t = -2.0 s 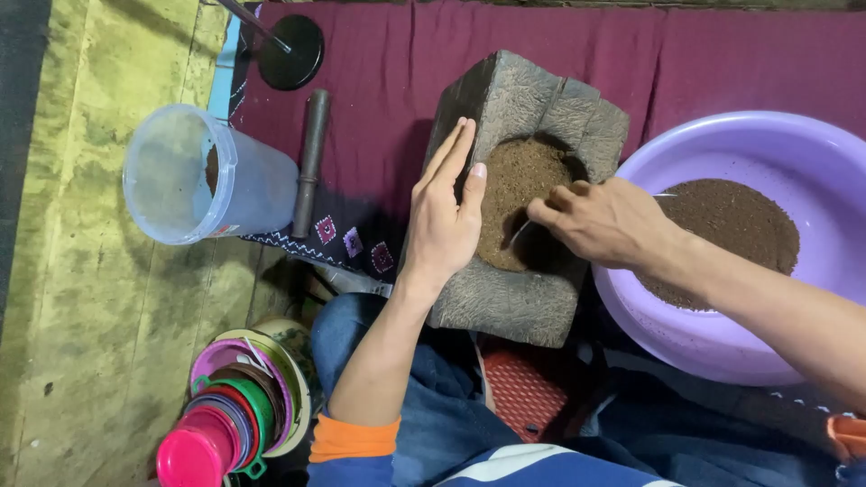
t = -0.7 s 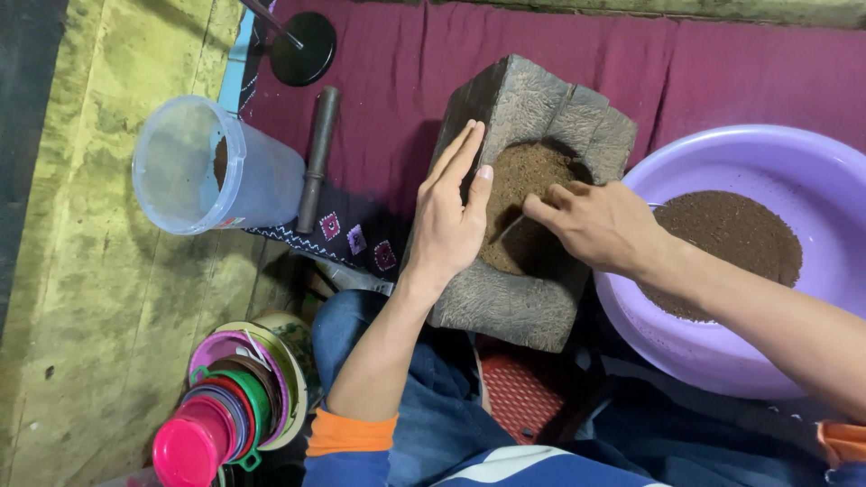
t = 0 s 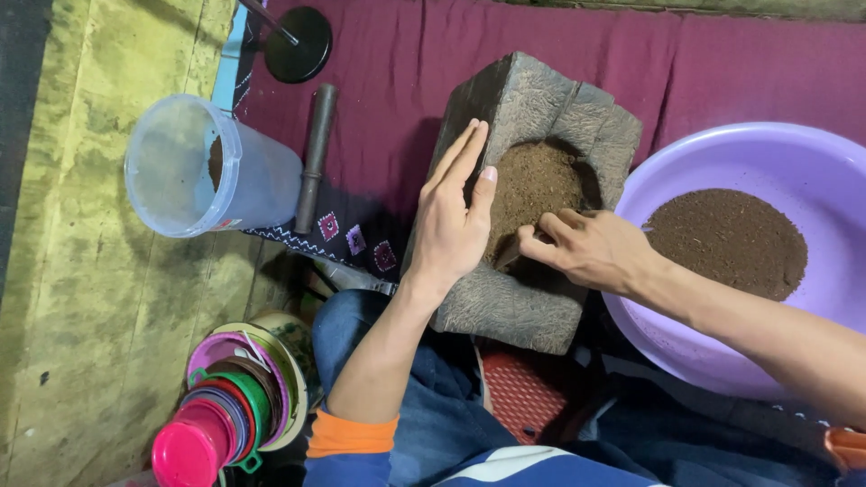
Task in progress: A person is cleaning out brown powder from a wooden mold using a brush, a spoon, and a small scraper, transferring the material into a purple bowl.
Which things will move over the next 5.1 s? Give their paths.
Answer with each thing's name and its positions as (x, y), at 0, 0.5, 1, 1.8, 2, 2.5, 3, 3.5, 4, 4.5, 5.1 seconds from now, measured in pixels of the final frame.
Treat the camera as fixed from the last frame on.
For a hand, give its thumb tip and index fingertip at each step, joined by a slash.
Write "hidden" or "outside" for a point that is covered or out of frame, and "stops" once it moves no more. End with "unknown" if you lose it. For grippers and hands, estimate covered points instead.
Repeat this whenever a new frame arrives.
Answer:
wooden block mold with round hollow: (533, 206) (528, 206) (532, 205) (542, 223) stops
metal spoon: (530, 243) (512, 206) (536, 252) outside outside outside outside outside (659, 131) (647, 226) (649, 198)
paintbrush with red-tipped handle: hidden hidden hidden outside outside outside outside outside (699, 91) (693, 174) (709, 154)
left hand: (490, 170)/(484, 123) (489, 170)/(483, 124) (493, 168)/(489, 122) (808, 377)/(828, 317) outside outside outside (857, 267)/outside (648, 85)/(687, 73) (646, 153)/(663, 155) (659, 122)/(680, 118)
right hand: (560, 238)/(534, 230) (535, 208)/(535, 200) (577, 245)/(548, 236) outside outside outside outside (830, 294)/outside (693, 111)/(688, 92) (685, 185)/(675, 154) (693, 146)/(673, 127)

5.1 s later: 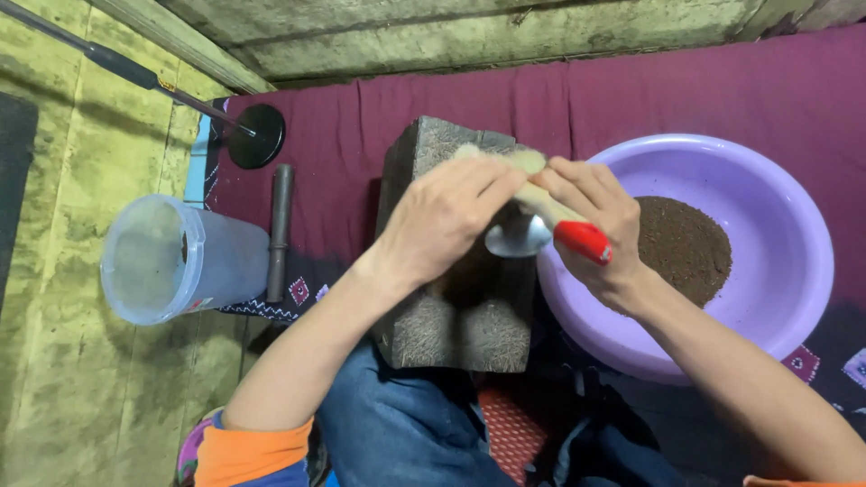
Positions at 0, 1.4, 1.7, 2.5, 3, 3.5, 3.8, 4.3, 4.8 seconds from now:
wooden block mold with round hollow: (457, 268) (463, 247) (460, 247) (457, 247) (459, 246) (459, 246) (459, 245) (456, 248) (446, 248)
metal spoon: (521, 238) (832, 386) (815, 390) (817, 355) (768, 362) (776, 359) (770, 354) (756, 377) (741, 401)
paintbrush with red-tipped handle: (539, 200) (789, 334) (794, 348) (764, 320) (736, 330) (749, 329) (747, 327) (815, 326) (826, 336)
purple plastic bowl: (687, 257) (683, 263) (679, 266) (696, 265) (676, 266) (678, 264) (677, 265) (726, 261) (761, 268)
left hand: (501, 179)/(522, 172) (441, 242)/(388, 185) (414, 243)/(392, 193) (411, 240)/(394, 192) (419, 240)/(391, 192) (431, 241)/(393, 191) (432, 240)/(393, 191) (410, 236)/(385, 202) (399, 234)/(391, 205)
right hand: (542, 191)/(527, 177) (794, 361)/(785, 365) (787, 379)/(794, 372) (762, 343)/(794, 335) (732, 354)/(743, 357) (747, 357)/(756, 355) (748, 349)/(758, 350) (824, 356)/(824, 345) (853, 365)/(832, 340)

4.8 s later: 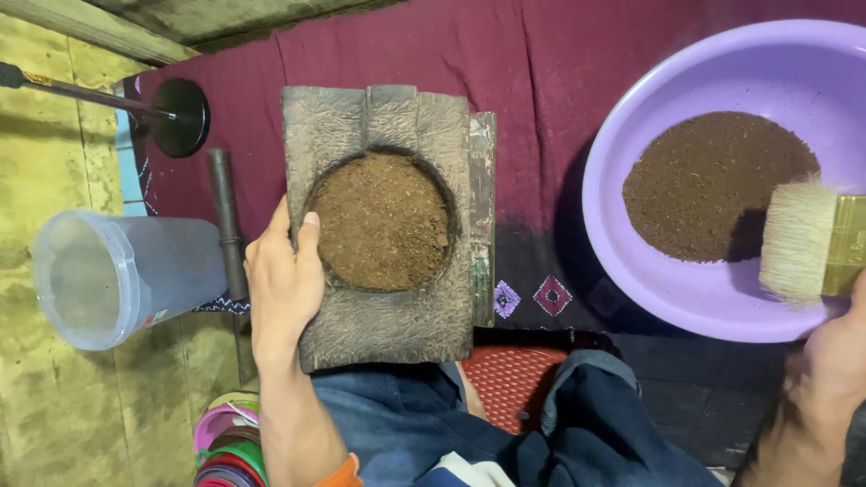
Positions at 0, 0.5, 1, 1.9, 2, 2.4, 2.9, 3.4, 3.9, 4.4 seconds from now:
metal spoon: (735, 338) (718, 367) (570, 316) (495, 253) (493, 253) (492, 252) (489, 248) (491, 241) (493, 229) (496, 241)
paintbrush with red-tipped handle: (842, 246) (690, 310) (560, 264) (581, 266) stops
purple plastic bowl: (755, 181) (749, 200) stops
green-painted wooden bar: (483, 219) (483, 219) (483, 219) (500, 238) (500, 240) (497, 236) (484, 236) (480, 213) hidden hidden
left hand: (308, 225)/(301, 191) (302, 232)/(294, 196) (295, 232)/(291, 202) (302, 235)/(306, 220) (307, 234)/(309, 219) (304, 233)/(308, 223) (305, 235)/(308, 221) (313, 233)/(311, 213) stops
right hand: outside/(848, 250) (714, 378)/(720, 329) (597, 320)/(591, 262) (503, 269)/(511, 238) (500, 267)/(507, 238) (503, 269)/(505, 236) (484, 269)/(489, 238) (478, 264)/(485, 240) (482, 253)/(496, 243) (483, 260)/(497, 248)

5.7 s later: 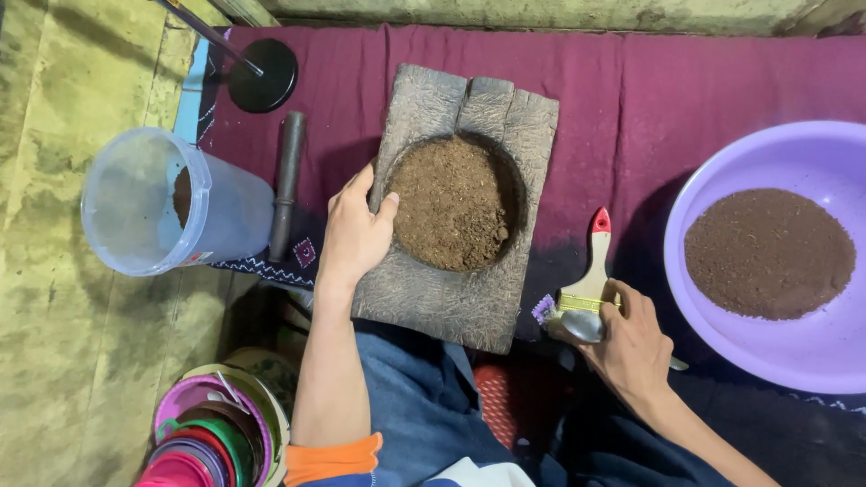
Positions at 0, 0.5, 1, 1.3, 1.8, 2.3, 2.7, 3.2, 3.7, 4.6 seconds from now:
metal spoon: (586, 326) (592, 334) (536, 256) (532, 248) (577, 263) (574, 250) (569, 219) (563, 182) (539, 190) (540, 231)
paintbrush with red-tipped handle: (589, 281) (606, 291) (612, 286) stops
green-painted wooden bar: hidden hidden hidden hidden (543, 239) (547, 258) (567, 236) (554, 157) (535, 159) (540, 179)
left hand: (390, 200)/(385, 157) (391, 203)/(384, 160) (403, 204)/(392, 166) (404, 203)/(392, 167) (404, 203)/(393, 168) (402, 205)/(395, 168) (398, 207)/(392, 168) (393, 205)/(388, 169) (401, 206)/(395, 166) (408, 201)/(397, 159)
right hand: (562, 333)/(608, 324) (605, 338)/(614, 315) (519, 271)/(526, 273) (502, 256)/(518, 263) (548, 264)/(554, 261) (526, 271)/(549, 255) (581, 223)/(575, 216) (539, 192)/(571, 159) (523, 195)/(553, 178) (541, 245)/(547, 224)

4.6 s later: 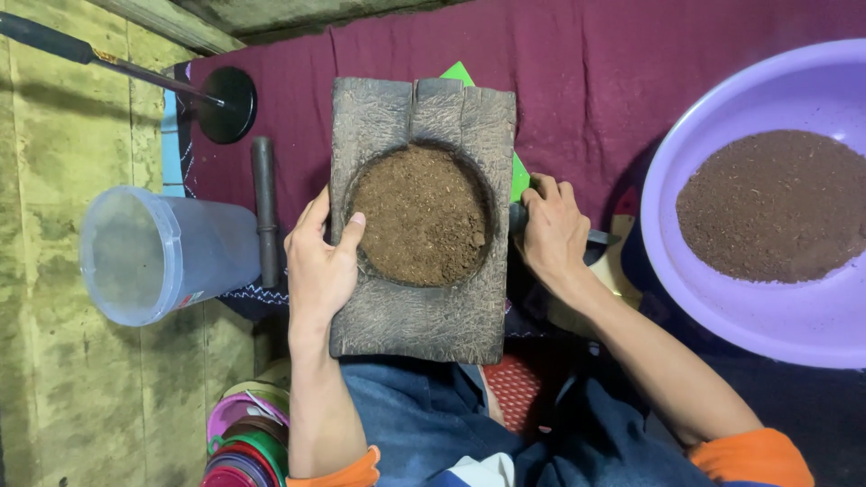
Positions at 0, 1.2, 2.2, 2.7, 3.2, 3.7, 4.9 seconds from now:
metal spoon: (521, 218) (525, 243) (534, 263) (559, 288) (584, 302) (577, 319) (533, 235)
green-painted wooden bar: (516, 162) (518, 177) (532, 200) (535, 212) (535, 212) (535, 212) (507, 152)
left hand: (360, 223)/(342, 181) (367, 210)/(340, 175) (385, 206)/(348, 169) (390, 210)/(340, 167) (390, 210)/(338, 169) (373, 214)/(339, 165) (360, 233)/(343, 179)
right hand: (525, 231)/(527, 210) (545, 245)/(538, 233) (542, 268)/(549, 257) (563, 295)/(565, 271) (563, 330)/(581, 275) (562, 319)/(592, 301) (541, 244)/(547, 196)

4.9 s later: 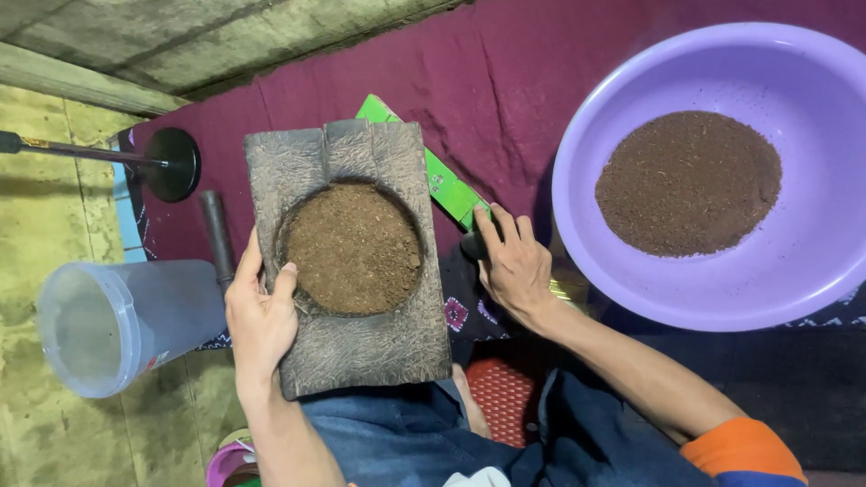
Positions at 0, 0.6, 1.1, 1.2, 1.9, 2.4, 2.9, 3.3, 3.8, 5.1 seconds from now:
metal spoon: (474, 246) (475, 244) (470, 245) (471, 245) (479, 244) (504, 282) (555, 336) (555, 318) (516, 266) (850, 252)
paintbrush with red-tipped handle: (566, 284) (566, 284) (566, 284) (566, 284) (566, 284) (566, 284) (539, 311) (542, 305) (505, 243) (418, 143)
green-painted wooden bar: (433, 170) (432, 164) (433, 160) (437, 164) (449, 185) (444, 214) stops
left hand: (291, 276)/(265, 226) (295, 280)/(267, 225) (302, 275)/(270, 221) (305, 274)/(274, 222) (304, 266)/(271, 213) stops
right hand: (484, 252)/(478, 207) (492, 253)/(493, 201) (481, 245)/(487, 198) (480, 246)/(485, 198) (477, 252)/(478, 204) (523, 298)/(505, 253) (528, 343)/(563, 305) (534, 337)/(567, 297) (548, 274)/(530, 258) (794, 262)/(807, 259)

